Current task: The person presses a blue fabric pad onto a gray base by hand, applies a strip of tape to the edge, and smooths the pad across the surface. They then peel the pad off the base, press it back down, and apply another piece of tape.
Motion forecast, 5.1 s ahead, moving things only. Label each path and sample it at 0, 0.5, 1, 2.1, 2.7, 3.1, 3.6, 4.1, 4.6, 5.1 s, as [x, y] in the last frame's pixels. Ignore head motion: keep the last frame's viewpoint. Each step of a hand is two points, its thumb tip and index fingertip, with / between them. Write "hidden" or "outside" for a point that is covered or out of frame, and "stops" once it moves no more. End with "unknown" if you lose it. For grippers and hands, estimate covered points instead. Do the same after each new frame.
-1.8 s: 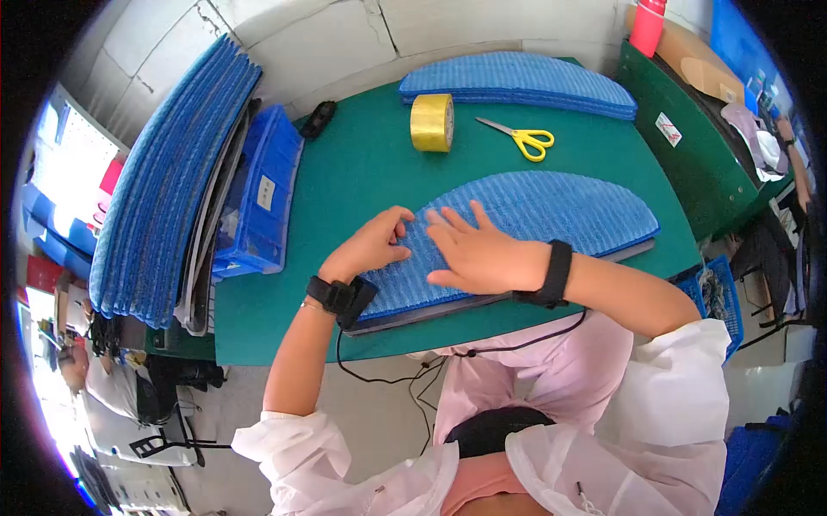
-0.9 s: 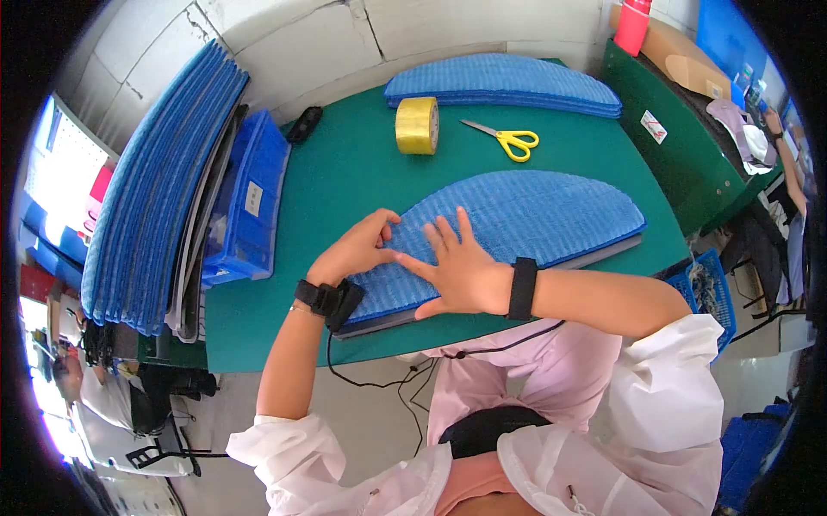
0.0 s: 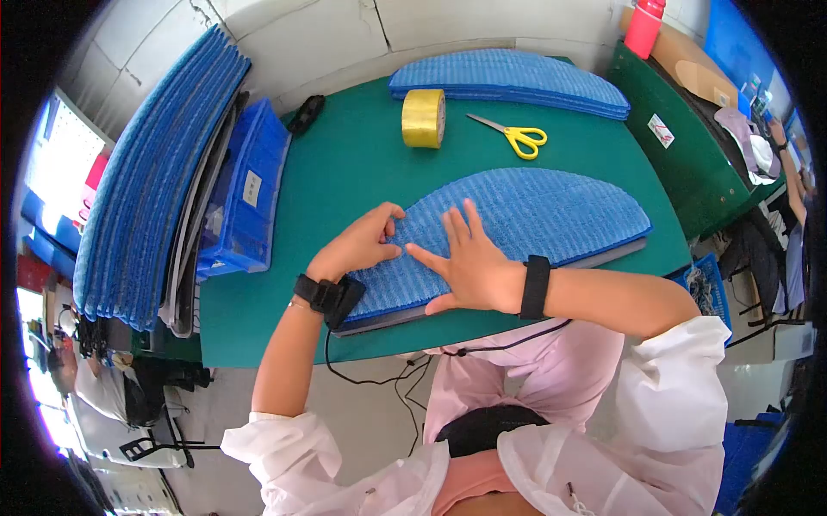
right hand: [431, 309]/[413, 245] [439, 309]/[421, 246] [443, 303]/[427, 236] [461, 291]/[447, 225] unknown

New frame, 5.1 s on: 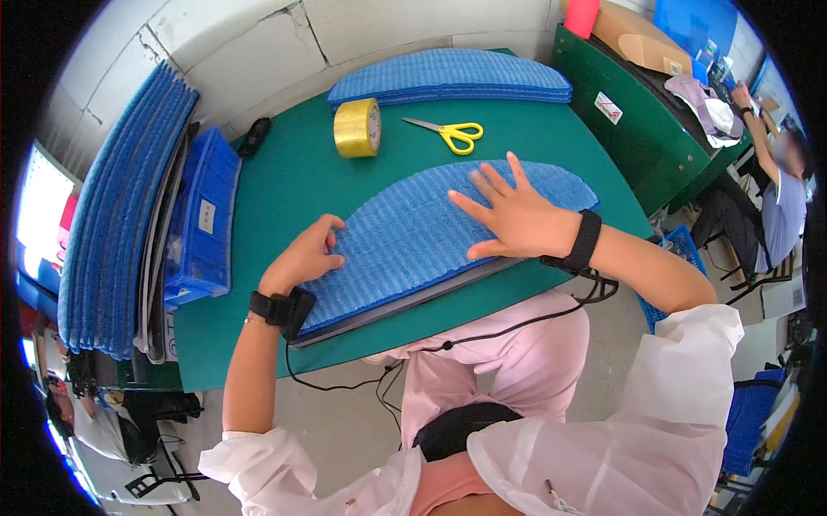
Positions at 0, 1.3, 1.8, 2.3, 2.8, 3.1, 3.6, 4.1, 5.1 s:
small piece of clear tape: hidden hidden hidden hidden hidden hidden [541, 178] [559, 171] [559, 182]
left hand: [342, 264]/[342, 229] [342, 264]/[344, 229] [349, 260]/[352, 231] [469, 224]/[463, 207] stops
right hand: [472, 256]/[456, 196] [496, 245]/[488, 187] [493, 274]/[479, 211] [498, 272]/[486, 207] [511, 268]/[494, 209] [522, 257]/[509, 195] [529, 250]/[520, 189] [543, 226]/[544, 168] [568, 197]/[564, 178]

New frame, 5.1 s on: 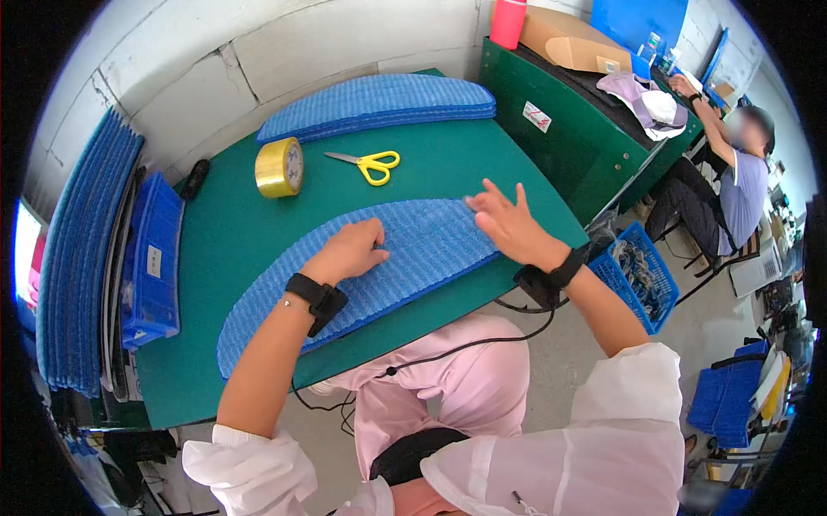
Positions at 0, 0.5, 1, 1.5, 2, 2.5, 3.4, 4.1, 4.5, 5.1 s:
small piece of clear tape: [469, 203] [434, 200] [415, 200] [415, 177] [412, 170] [415, 193] [383, 208] [373, 176] [376, 205] [364, 207]
left hand: [384, 255]/[377, 240] [383, 255]/[375, 241] [384, 255]/[375, 241] [347, 270]/[343, 240] [352, 270]/[348, 238] [352, 266]/[349, 236] [353, 278]/[346, 244] [351, 276]/[343, 245] [353, 274]/[346, 243] [355, 276]/[351, 246]
right hand: [478, 217]/[477, 198] [434, 230]/[441, 214] [423, 223]/[423, 203] [422, 202]/[422, 193] [410, 176]/[414, 175] [418, 198]/[424, 195] [389, 238]/[393, 217] [378, 192]/[381, 189] [385, 223]/[390, 214] [369, 235]/[370, 210]

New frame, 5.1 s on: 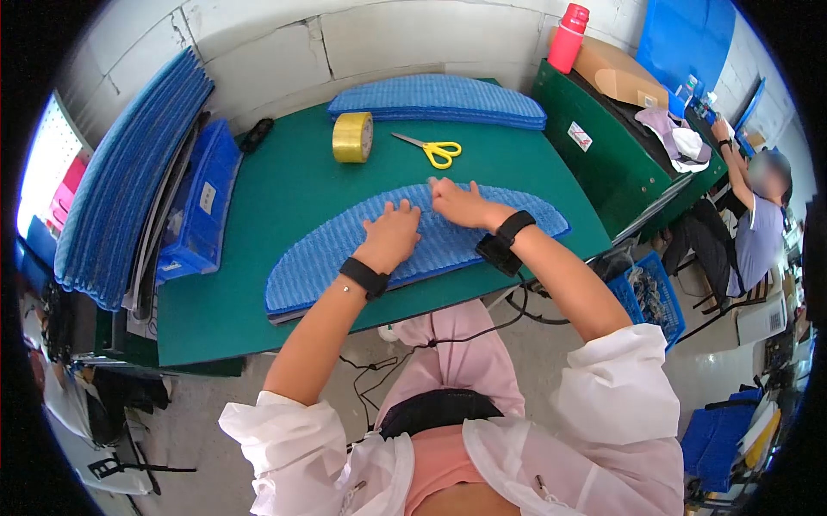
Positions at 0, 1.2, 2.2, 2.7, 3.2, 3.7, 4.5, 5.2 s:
small piece of clear tape: [432, 182] [415, 188] [400, 194] [392, 194] [388, 196] [382, 193] [374, 200] [366, 205]
left hand: [413, 239]/[414, 214] [372, 265]/[378, 221] [374, 263]/[378, 222] [374, 263]/[377, 223] [375, 262]/[377, 225] [374, 264]/[380, 222] [345, 283]/[354, 246] [314, 297]/[325, 258]
right hand: [433, 206]/[434, 187] [416, 224]/[420, 197] [400, 228]/[403, 212] [396, 223]/[397, 208] [397, 226]/[400, 213] [388, 220]/[387, 208] [381, 236]/[379, 213] [369, 237]/[372, 214]

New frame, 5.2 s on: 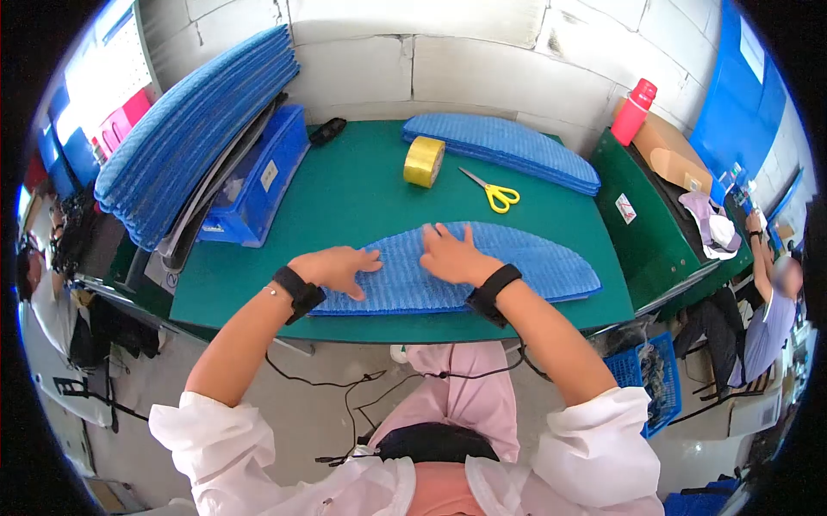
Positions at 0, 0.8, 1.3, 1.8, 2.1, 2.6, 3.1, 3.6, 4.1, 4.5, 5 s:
small piece of clear tape: [426, 228] [408, 232] [399, 221] [383, 232] [379, 238] [366, 243] [356, 246] [372, 242] [353, 249] [353, 245] [331, 250]
left hand: [357, 300]/[376, 267] [357, 298]/[378, 264] [347, 296]/[365, 267] [347, 298]/[367, 269] [347, 298]/[366, 268] [333, 307]/[351, 281] [338, 307]/[352, 278] [333, 310]/[350, 273] [331, 313]/[354, 277] [313, 307]/[327, 292] [315, 308]/[329, 293]
right hand: [424, 258]/[429, 238] [411, 268]/[412, 243] [405, 256]/[405, 229] [390, 261]/[390, 249] [382, 264]/[384, 249] [373, 272]/[373, 246] [362, 277]/[359, 249] [375, 270]/[372, 248] [363, 281]/[360, 252] [363, 274]/[357, 249] [346, 277]/[341, 260]

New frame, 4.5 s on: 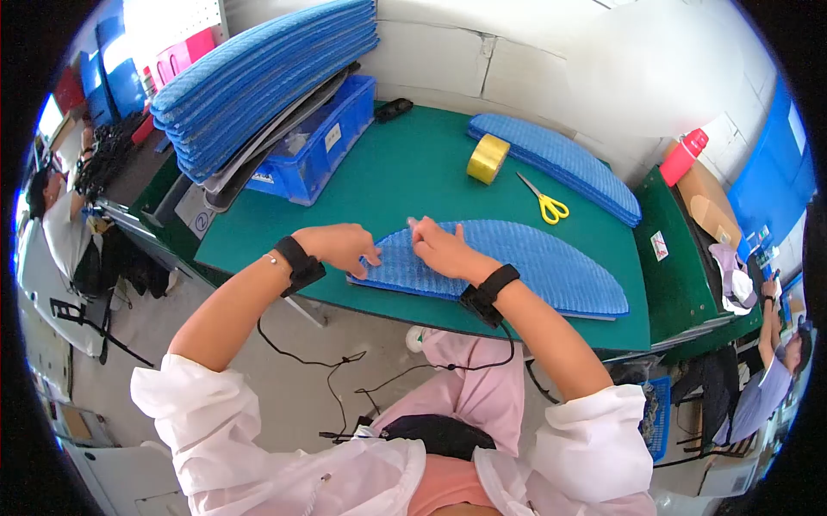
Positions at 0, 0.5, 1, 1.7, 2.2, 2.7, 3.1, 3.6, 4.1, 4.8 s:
blue semicircular fabric pad: [491, 264] [491, 264] [491, 264] [491, 264] [493, 271] [501, 265] [512, 271] stops
small piece of clear tape: [412, 222] [390, 223] [420, 226] [452, 224] [471, 209] [494, 209] [492, 222] [518, 223] [560, 208] [527, 219]
left hand: [361, 275]/[377, 264] [362, 277]/[379, 264] [364, 280]/[379, 265] [409, 265]/[405, 250] [448, 250]/[447, 244] [458, 240]/[456, 239] [489, 235]/[485, 230] [487, 234]/[485, 225] [503, 234]/[510, 217] [506, 236]/[511, 222]
right hand: [418, 252]/[414, 228] [402, 252]/[397, 234] [421, 255]/[422, 232] [452, 255]/[454, 245] [466, 241]/[469, 214] [485, 244]/[492, 215] [485, 253]/[491, 230] [509, 251]/[516, 234] [558, 225]/[562, 222] [541, 234]/[544, 233]

